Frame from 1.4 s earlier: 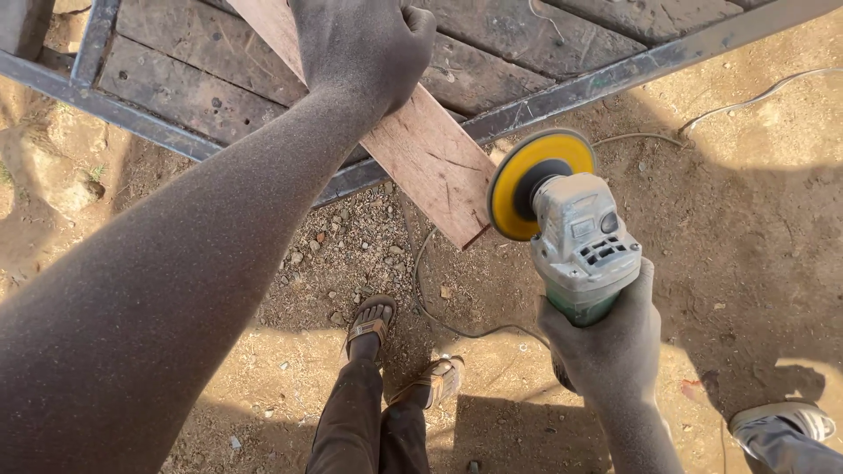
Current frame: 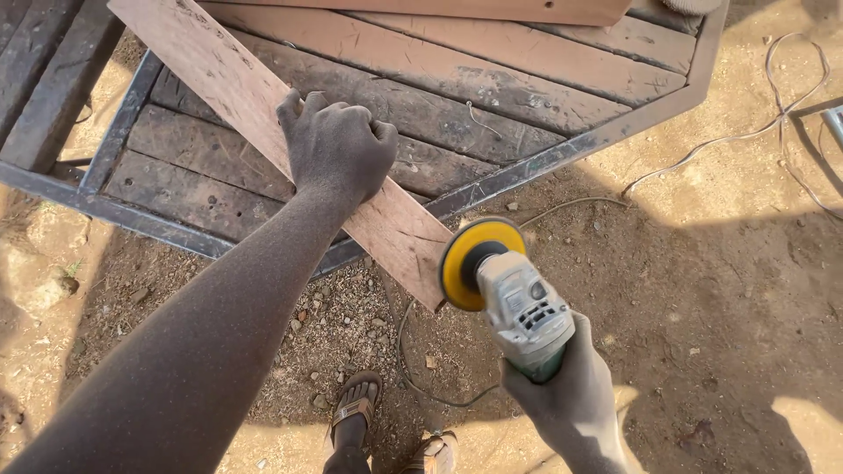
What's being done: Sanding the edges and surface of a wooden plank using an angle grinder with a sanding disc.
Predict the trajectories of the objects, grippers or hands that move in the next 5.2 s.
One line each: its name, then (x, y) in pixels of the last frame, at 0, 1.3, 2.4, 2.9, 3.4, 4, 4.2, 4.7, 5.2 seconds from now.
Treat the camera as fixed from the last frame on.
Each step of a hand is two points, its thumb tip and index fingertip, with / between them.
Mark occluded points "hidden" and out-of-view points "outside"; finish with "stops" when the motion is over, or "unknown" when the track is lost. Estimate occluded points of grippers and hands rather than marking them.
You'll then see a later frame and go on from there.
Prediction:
angle grinder with yellow sanding disc: (523, 305) (544, 291) (516, 324) (561, 292) (514, 437) (505, 455) (521, 438) (561, 316) (572, 271)
light wooden plank: (273, 121) (274, 126) (274, 130) (272, 134) (310, 150) (315, 119) (305, 105) (380, 178) (382, 179)
left hand: (382, 121)/(369, 151) (379, 121)/(370, 146) (377, 124)/(366, 149) (378, 123)/(364, 149) (442, 274)/(446, 205) (487, 230)/(447, 219) (435, 120)/(387, 149) (387, 105)/(367, 133) (386, 110)/(364, 132)
right hand: (508, 361)/(550, 326) (523, 344)/(569, 315) (506, 373)/(555, 329) (533, 347)/(578, 324) (480, 470)/(505, 447) outside/(498, 460) (476, 468)/(507, 443) (513, 353)/(543, 324) (538, 314)/(560, 279)

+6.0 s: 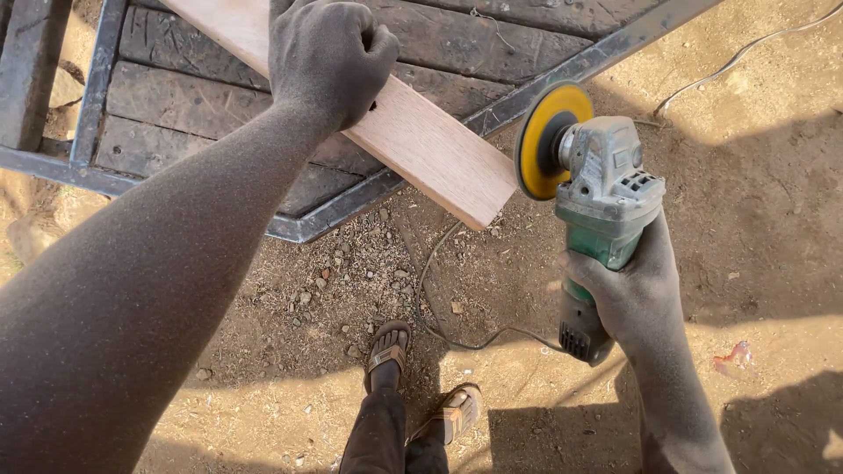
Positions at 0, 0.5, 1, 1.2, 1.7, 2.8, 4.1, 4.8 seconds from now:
angle grinder with yellow sanding disc: (606, 198) (600, 196) (585, 219) (602, 206) (576, 237) (594, 197) (588, 214) (602, 226)
right hand: (569, 258)/(602, 200) (568, 256)/(613, 219) (562, 275)/(611, 230) (568, 269)/(620, 235) (559, 288)/(610, 248) (560, 248)/(611, 221) (567, 269)/(616, 230) (571, 285)/(624, 246)

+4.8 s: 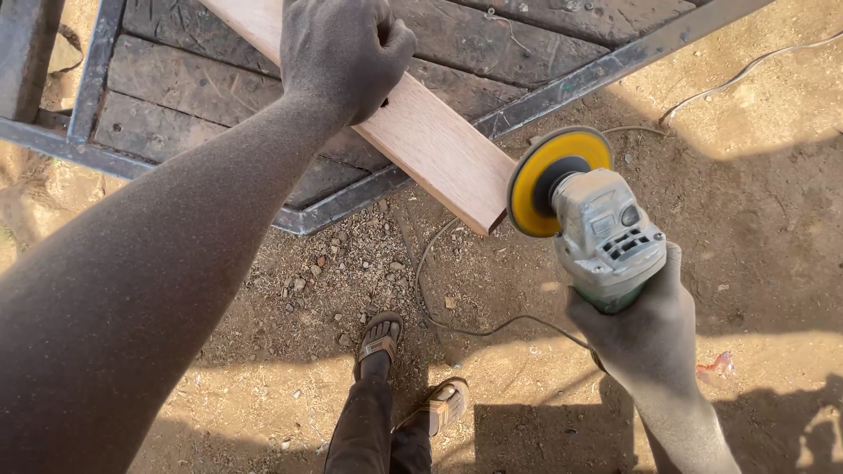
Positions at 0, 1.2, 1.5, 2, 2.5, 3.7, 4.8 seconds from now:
angle grinder with yellow sanding disc: (603, 240) (564, 299) (608, 246) (604, 217) (593, 227) (495, 389) (516, 394)
light wooden plank: (393, 121) (272, 4) (270, 14) (263, 15) (265, 22) (349, 35) (263, 17)
left hand: (389, 32)/(362, 58) (392, 27)/(368, 57) (393, 26)/(374, 57) (392, 31)/(374, 56) (391, 31)/(369, 57) (459, 186)/(461, 99) (411, 32)/(374, 55)
right hand: (568, 296)/(624, 261) (539, 356)/(562, 310) (566, 303)/(610, 261) (569, 273)/(617, 238) (564, 286)/(614, 251) (463, 420)/(496, 387) (478, 430)/(508, 394)

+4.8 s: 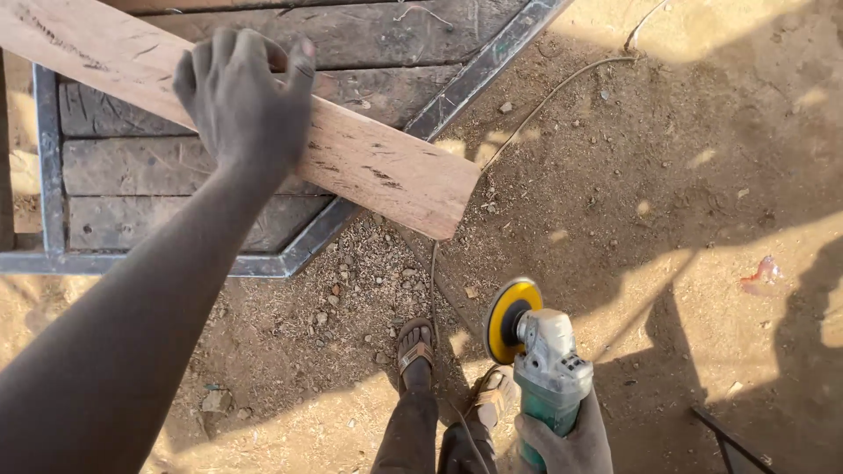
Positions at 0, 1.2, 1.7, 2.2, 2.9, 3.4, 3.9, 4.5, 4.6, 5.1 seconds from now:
angle grinder with yellow sanding disc: (549, 369) (555, 177) (561, 165) (556, 185) (557, 204) (558, 211) (552, 227) (610, 173) (605, 178) (557, 192)
light wooden plank: (174, 82) (325, 157) (327, 152) (336, 158) (337, 155) (338, 155) (332, 152) stops
left hand: (322, 47)/(298, 81) (281, 58)/(277, 94) (287, 49)/(289, 95) (289, 55)/(287, 92) (298, 57)/(292, 92) (289, 66)/(294, 84) (292, 60)/(286, 93) (283, 65)/(283, 99) stops
right hand: (520, 415)/(541, 371) (542, 245)/(558, 182) (544, 238)/(571, 190) (547, 251)/(587, 206) (545, 267)/(589, 221) (542, 277)/(584, 229) (547, 283)/(591, 238) (585, 234)/(626, 191) (579, 244)/(616, 196) (548, 257)/(588, 213)

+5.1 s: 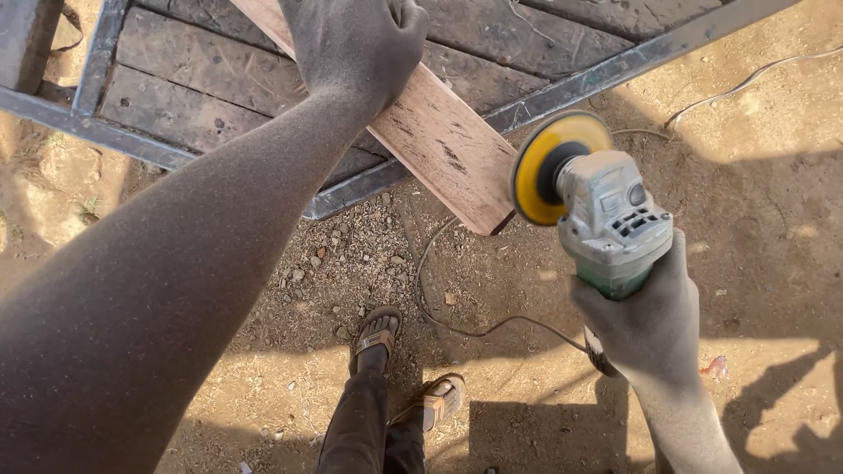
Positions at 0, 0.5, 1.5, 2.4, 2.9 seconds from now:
angle grinder with yellow sanding disc: (610, 224) (590, 238) (611, 238) (636, 220) (602, 232)
left hand: (393, 18)/(382, 42) (399, 11)/(383, 41) (401, 9)/(384, 33) (400, 6)/(385, 44) outside/(386, 43)
right hand: (580, 280)/(632, 252) (568, 291)/(621, 256) (584, 288)/(643, 257) (605, 277)/(662, 251) (564, 281)/(627, 245)

